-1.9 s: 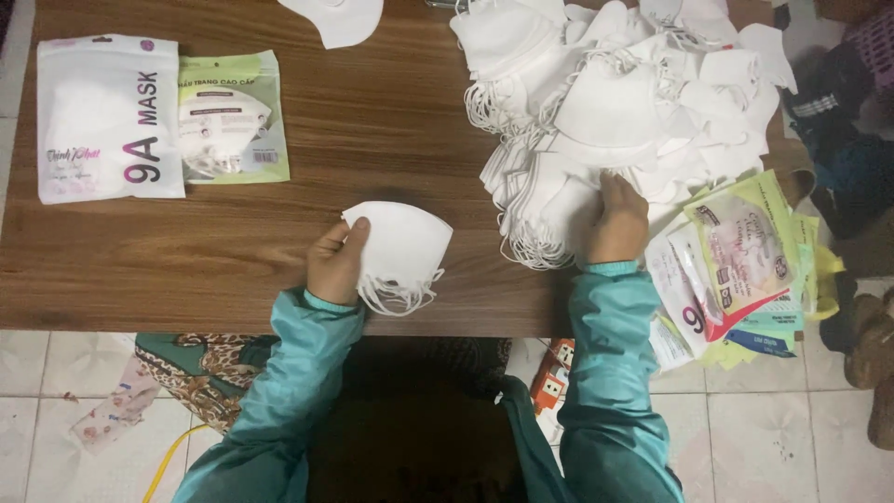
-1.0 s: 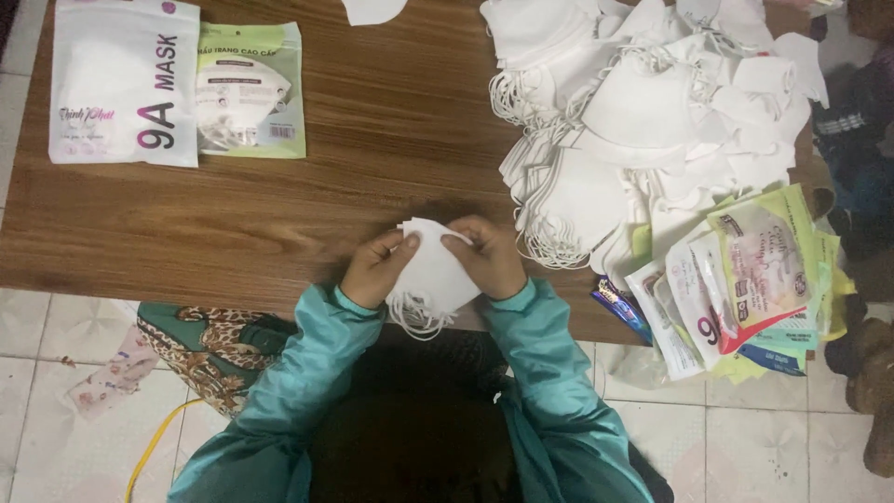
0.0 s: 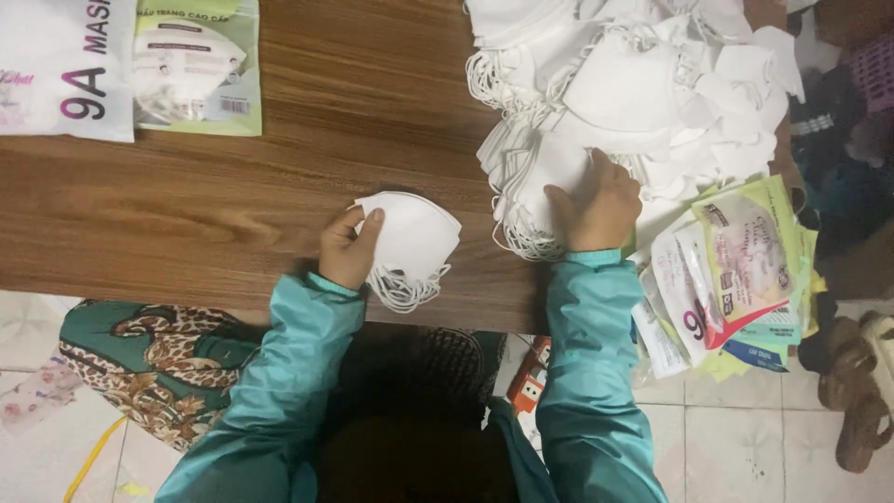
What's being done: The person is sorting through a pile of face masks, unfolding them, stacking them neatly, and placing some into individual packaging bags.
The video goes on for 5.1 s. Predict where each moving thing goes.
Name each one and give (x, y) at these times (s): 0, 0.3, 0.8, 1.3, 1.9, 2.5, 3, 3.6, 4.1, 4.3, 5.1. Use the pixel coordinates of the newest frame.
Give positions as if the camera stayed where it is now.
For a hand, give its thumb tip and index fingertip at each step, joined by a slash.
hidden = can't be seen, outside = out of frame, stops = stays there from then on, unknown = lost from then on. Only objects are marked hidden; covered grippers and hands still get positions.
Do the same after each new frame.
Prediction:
stack of white face masks: (411, 240) (410, 241) (403, 250) (408, 239) (422, 261) (426, 228) (419, 266) (395, 242) (397, 238) stops
white folded face mask: (559, 179) (558, 185) (429, 251) (406, 234) hidden hidden hidden hidden hidden hidden hidden
left hand: (376, 210)/(384, 210) (378, 211)/(384, 209) (378, 210)/(394, 216) (381, 211)/(385, 211) (359, 222)/(389, 205) (413, 264)/(384, 191) (342, 232)/(386, 211) (386, 224)/(387, 218) (376, 229)/(381, 215) stops
right hand: (548, 190)/(594, 152) (571, 183)/(592, 173) (445, 232)/(452, 220) (465, 229)/(445, 202) (427, 264)/(429, 233) (421, 251)/(433, 220) (427, 286)/(425, 255) (451, 244)/(443, 212) (437, 253)/(431, 227) (439, 246)/(440, 213) (432, 262)/(427, 237)

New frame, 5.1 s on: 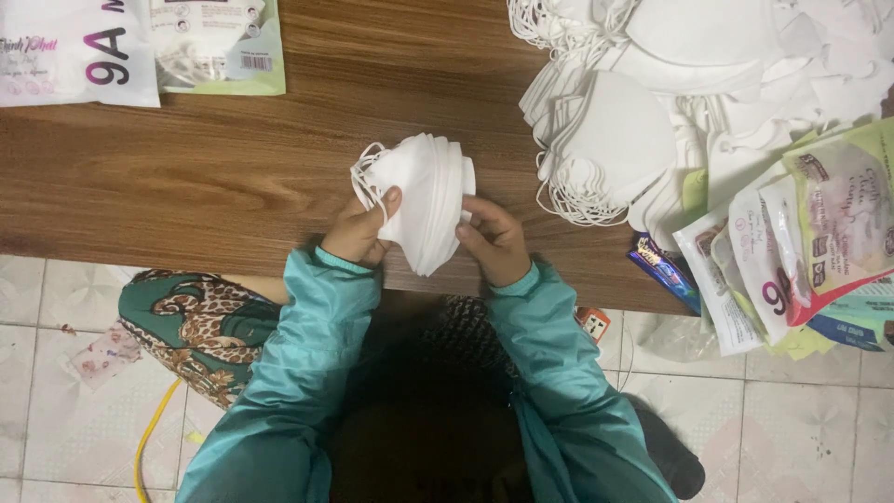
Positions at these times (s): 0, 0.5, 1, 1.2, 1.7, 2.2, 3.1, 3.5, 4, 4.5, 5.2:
left hand: (393, 189)/(403, 181) (392, 191)/(402, 180) (394, 191)/(404, 185) (392, 190)/(402, 182) (389, 191)/(402, 180) (392, 192)/(403, 179) (395, 192)/(407, 179) (399, 192)/(410, 179) (400, 194)/(410, 181) (404, 200)/(414, 188) (407, 203)/(413, 193)
right hand: (461, 230)/(455, 202) (477, 220)/(459, 206) (468, 216)/(482, 168) (471, 221)/(459, 199) (453, 227)/(468, 170) (473, 222)/(465, 192) (471, 219)/(465, 190) (471, 222)/(465, 194) (468, 217)/(474, 176) stops

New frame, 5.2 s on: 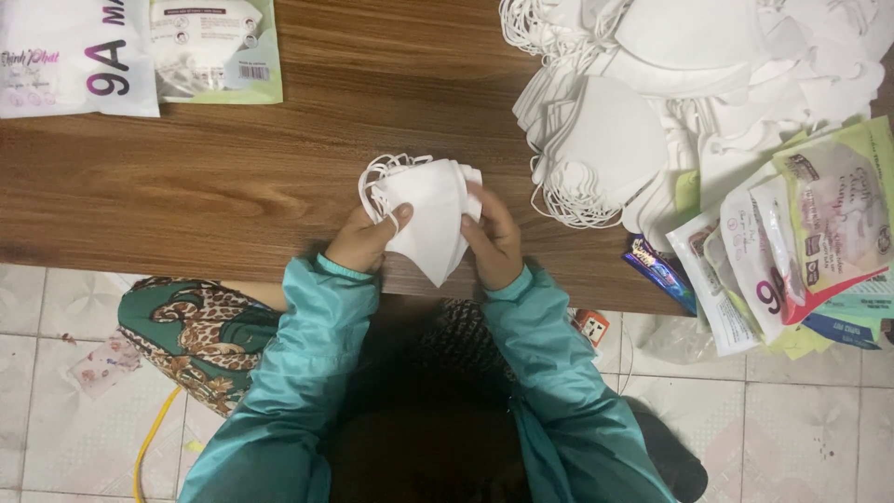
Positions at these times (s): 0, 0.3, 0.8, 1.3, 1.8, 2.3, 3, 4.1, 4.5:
stack of white face masks: (426, 215) (437, 227) (436, 210) (426, 208) (384, 178) (408, 182) (416, 186) (432, 199) (487, 214)
green mask packaging bag: (837, 203) (837, 203) (837, 203) (837, 203) (854, 184) (862, 154) (864, 136) (366, 112) (380, 112)
left hand: (406, 208)/(411, 199) (415, 220)/(417, 210) (450, 250)/(409, 166) (409, 233)/(402, 208) (393, 205)/(379, 175) (392, 215)/(384, 188) (398, 220)/(392, 189) (416, 239)/(398, 232) (295, 164)/(336, 118)
right hand: (470, 218)/(472, 186) (461, 228)/(498, 165) (456, 234)/(466, 196) (469, 230)/(482, 194) (764, 251)/(803, 227) (794, 170)/(851, 130) (885, 126)/outside (450, 221)/(456, 177) (499, 220)/(511, 187)

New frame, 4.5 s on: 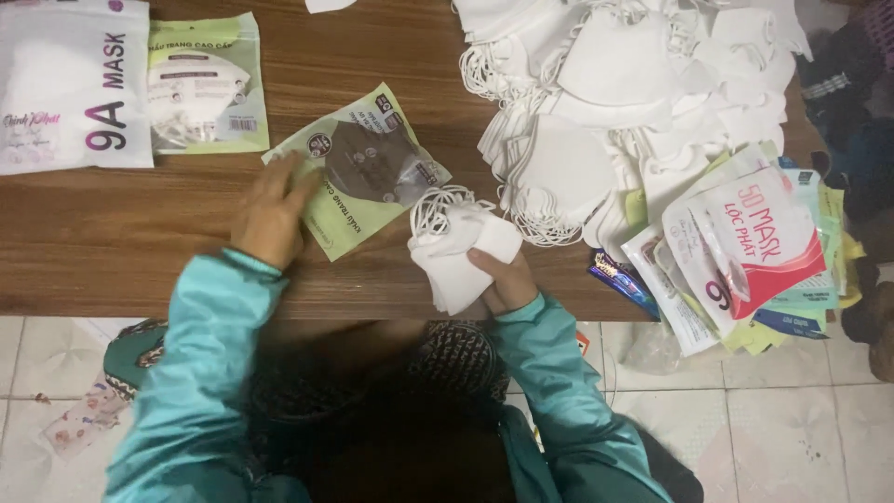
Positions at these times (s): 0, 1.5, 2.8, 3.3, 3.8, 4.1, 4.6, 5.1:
stack of white face masks: (458, 251) (415, 254) (392, 261) (404, 285) (314, 230) (178, 79) (162, 106) (162, 106)
green mask packaging bag: (359, 168) (322, 241) (390, 271) (417, 291) (341, 225) (166, 76) (170, 95) (170, 95)
left hand: (283, 216)/(320, 174) (347, 243)/(358, 235) (458, 314)/(469, 299) (356, 296)/(330, 232) (297, 253)/(276, 239) (143, 115)/(152, 115) (332, 217)/(319, 177) (409, 260)/(409, 242)
right hand: (469, 256)/(478, 227) (432, 263)/(427, 238) (422, 261)/(412, 254) (431, 274)/(426, 254) (426, 281)/(422, 241) (433, 280)/(427, 248) (436, 274)/(433, 255) (544, 181)/(592, 133)

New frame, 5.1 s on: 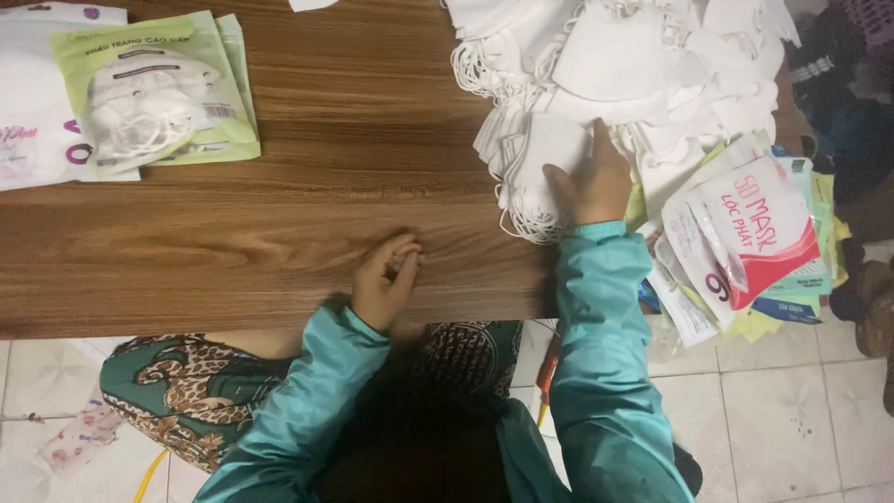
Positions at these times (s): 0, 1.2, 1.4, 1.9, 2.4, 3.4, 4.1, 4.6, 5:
white folded face mask: (552, 161) (553, 161) (552, 161) (538, 183) (444, 270) (416, 255) (414, 270) (433, 270) (435, 271)
white folded face mask: hidden hidden hidden hidden (573, 173) (469, 273) (437, 274) (442, 267) (443, 267)
left hand: (415, 258)/(415, 239) (417, 258)/(420, 243) (416, 257)/(420, 242) (411, 252)/(416, 239) (409, 242)/(415, 231) (397, 238)/(405, 228) (405, 243)/(418, 238) stops
right hand: (549, 172)/(599, 122) (546, 177)/(589, 133) (546, 176)/(581, 140) (549, 181)/(557, 174) (459, 238)/(462, 228) (469, 249)/(471, 237) (432, 249)/(435, 241) (543, 163)/(581, 129) (546, 168)/(585, 134)

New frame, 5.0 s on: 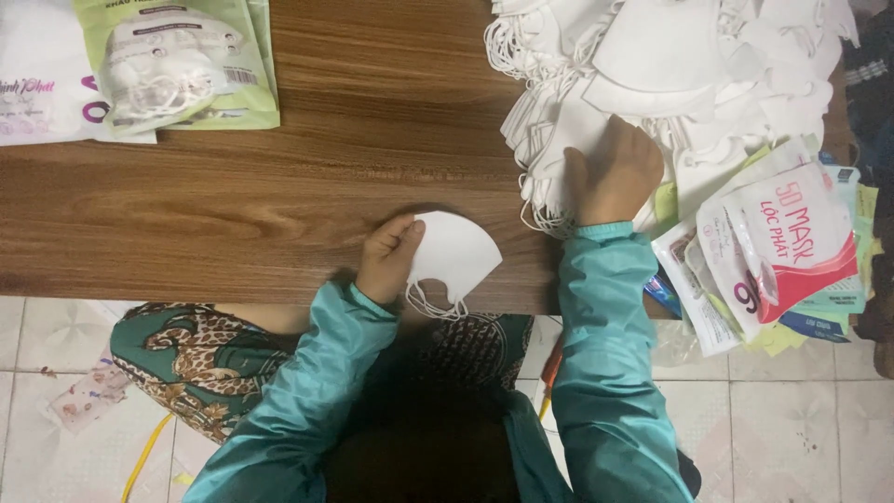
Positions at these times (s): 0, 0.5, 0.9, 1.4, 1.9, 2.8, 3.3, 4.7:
white folded face mask: (448, 256) (448, 253) (422, 249) (439, 252) (450, 250) (422, 244) (442, 252) (451, 250)
white folded face mask: (577, 144) (569, 164) (463, 250) (447, 244) (455, 242) hidden hidden hidden
white folded face mask: hidden hidden (582, 149) (582, 149) (582, 149) (477, 244) (451, 246) (453, 243)
white folded face mask: hidden hidden hidden hidden hidden (591, 161) (591, 161) (567, 171)
right hand: (569, 154)/(615, 118) (593, 147)/(598, 138) (480, 225)/(483, 213) (459, 221)/(461, 214) (559, 154)/(612, 109) (485, 219)/(490, 200) (463, 220)/(468, 213) (578, 170)/(588, 159)

